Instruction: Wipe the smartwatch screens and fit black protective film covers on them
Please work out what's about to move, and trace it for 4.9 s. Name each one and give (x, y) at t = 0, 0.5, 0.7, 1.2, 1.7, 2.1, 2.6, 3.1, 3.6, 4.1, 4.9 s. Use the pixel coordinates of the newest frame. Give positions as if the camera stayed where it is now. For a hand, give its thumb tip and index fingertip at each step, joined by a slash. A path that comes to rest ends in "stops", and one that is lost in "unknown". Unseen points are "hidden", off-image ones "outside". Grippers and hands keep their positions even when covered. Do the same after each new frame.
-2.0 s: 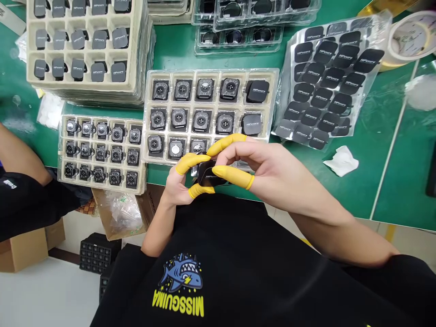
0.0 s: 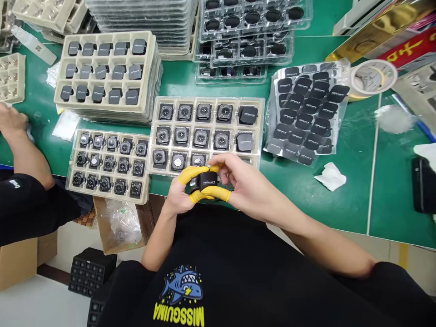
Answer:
black square smartwatch: (208, 181) (207, 184) (208, 190) (219, 163) stops
black square smartwatch: (221, 140) (221, 140) (221, 140) (221, 140) (221, 139) (223, 138) (229, 198) (208, 213) (225, 241) (229, 228) (214, 201)
clear sheet of black film covers: hidden hidden hidden (191, 193) (191, 195) (197, 199) (203, 193) (196, 195) (211, 195) (217, 192) (227, 195)
black protective film cover: (209, 181) (207, 183) (208, 189) (219, 163) stops
small clear screen film: hidden hidden hidden hidden hidden hidden hidden hidden hidden (224, 214) (428, 135)
left hand: (211, 198)/(207, 170) (210, 202)/(207, 175) (210, 202)/(209, 180) (177, 202)/(174, 187) (173, 200)/(172, 190) (179, 202)/(186, 203) (192, 199)/(203, 190) (205, 207)/(210, 195) (231, 235)/(223, 193) (237, 229)/(228, 193) (208, 204)/(200, 183)
right hand: (209, 188)/(207, 169) (204, 183)/(206, 178) (213, 184)/(212, 184) (218, 162)/(215, 164) (220, 143)/(223, 135) (219, 144)/(223, 135) (216, 195)/(215, 183) (211, 206)/(208, 194) (225, 219)/(221, 212) (228, 207)/(224, 204) outside

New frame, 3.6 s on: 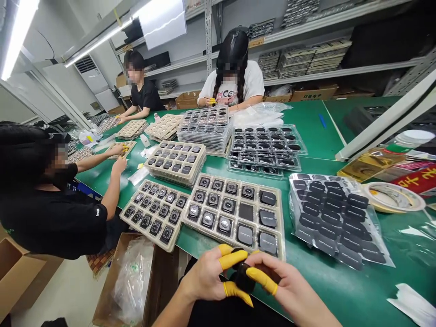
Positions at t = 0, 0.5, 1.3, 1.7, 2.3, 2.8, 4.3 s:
black square smartwatch: (243, 276) (251, 285) (240, 263) (235, 261) (251, 250) (250, 256) (236, 246)
white wiping cloth: (414, 307) (414, 307) (414, 307) (414, 307) (435, 316) (248, 267) (259, 252)
clear sheet of black film covers: (237, 254) (245, 260) (257, 273) (250, 271) (265, 258) (272, 263) (253, 269)
small clear screen film: hidden (251, 287) outside outside hidden hidden hidden
left hand: (258, 315)/(249, 256) (269, 323)/(257, 265) (234, 272)/(228, 246) (230, 270)/(221, 242) (250, 272)/(238, 241) (252, 285)/(250, 255) (241, 274)/(236, 244)
right hand: (245, 265)/(245, 270) (254, 273)/(251, 274) outside outside outside (261, 283)/(245, 272) (270, 265)/(252, 256)

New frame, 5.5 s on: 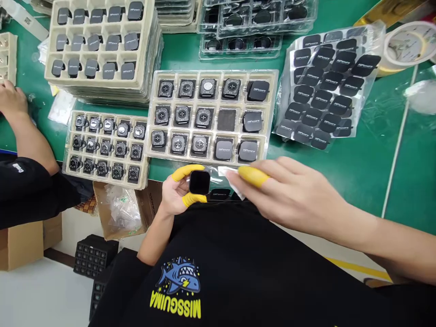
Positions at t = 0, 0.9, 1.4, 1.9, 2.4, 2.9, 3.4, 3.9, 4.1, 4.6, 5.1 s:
black square smartwatch: (200, 183) (201, 181) (206, 183) (198, 182) (208, 190) (218, 197) (217, 199) (221, 198) (223, 199) (221, 198) (216, 188)
white wiping cloth: (232, 179) (211, 176) (207, 197) (259, 170) (338, 157) (342, 159) stops
clear sheet of black film covers: (221, 189) (222, 195) (224, 179) (230, 183) (237, 179) (242, 185) (240, 183) (242, 181) (244, 183) (249, 182) (247, 177)
black protective film cover: hidden hidden hidden hidden hidden hidden (230, 176) (235, 169) (236, 171) (250, 150) (308, 131)
left hand: (208, 204)/(204, 170) (207, 201)/(201, 168) (209, 206)/(208, 171) (203, 207)/(199, 168) (213, 216)/(211, 176) (219, 223)/(226, 184) (223, 220)/(227, 184) (227, 219)/(231, 184) (228, 220)/(233, 184) (226, 219)/(229, 183) (222, 209)/(219, 174)
right hand: (245, 186)/(230, 186) (225, 179)/(213, 179) (217, 200)/(204, 198) (277, 170)/(256, 162) (347, 146)/(351, 155) (242, 181)/(241, 182) (242, 178)/(243, 184) (239, 175)/(232, 167) (240, 170)/(240, 171) (260, 142)/(258, 150) (317, 130)/(319, 135)

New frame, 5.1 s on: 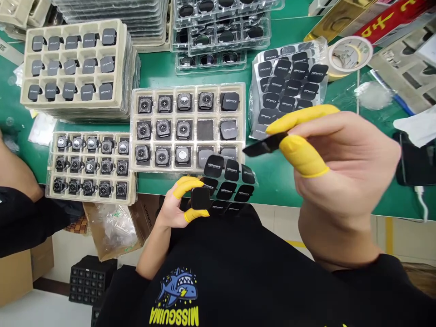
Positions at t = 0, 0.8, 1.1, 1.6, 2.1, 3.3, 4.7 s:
black square smartwatch: (200, 199) (196, 194) (195, 194) (196, 194) (196, 194) (196, 191) (186, 183)
clear sheet of black film covers: (228, 185) (220, 184) (219, 185) (220, 185) (220, 185) (223, 177) (198, 179)
black protective film cover: (264, 145) (199, 192) (196, 193) (196, 193) (197, 194) (197, 191) (186, 182)
left hand: (209, 219)/(202, 185) (205, 217)/(199, 180) (204, 216)/(199, 180) (204, 216)/(198, 179) (204, 216)/(199, 180) (203, 211)/(198, 178) (181, 196)/(177, 183)
right hand: (271, 144)/(273, 149) (210, 192)/(215, 198) (205, 192)/(211, 198) (205, 190)/(210, 195) (207, 189)/(210, 195) (199, 198)/(203, 182) (199, 179)/(194, 175)

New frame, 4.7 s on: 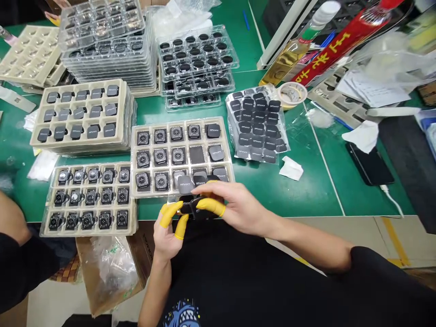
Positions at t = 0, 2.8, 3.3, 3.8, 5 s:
black square smartwatch: (188, 204) (199, 154) stops
black square smartwatch: (194, 132) (183, 207) (180, 219) (180, 222) hidden
clear sheet of black film covers: (198, 200) hidden hidden (168, 207) hidden
black protective film cover: (188, 203) (199, 154) stops
right hand: (200, 200)/(195, 196) (177, 215)/(173, 205) (174, 230)/(175, 214) (181, 220)/(176, 218) (329, 99)/(342, 94)

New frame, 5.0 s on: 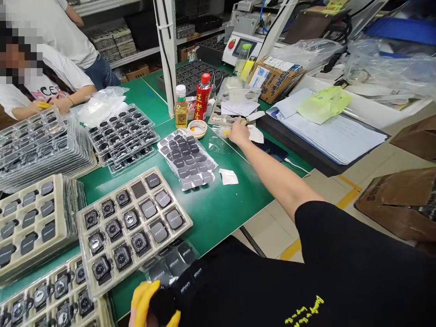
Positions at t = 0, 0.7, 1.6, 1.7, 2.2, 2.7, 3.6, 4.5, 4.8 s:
white wiping cloth: (229, 177) (223, 190) (169, 277) (169, 262) (169, 282) (172, 289) (172, 279) (173, 272) (169, 305)
clear sheet of black film covers: hidden (182, 264) (187, 279) (187, 272) (187, 282) (177, 264) (179, 270) (180, 271) (174, 267)
right hand: (223, 127)/(228, 122) (229, 191)/(228, 189) (170, 262)/(174, 262) (174, 251)/(177, 251) (172, 264)/(172, 267) (181, 273)/(179, 280) (184, 259)/(180, 267) (183, 257)/(184, 263) (177, 289)/(180, 294)

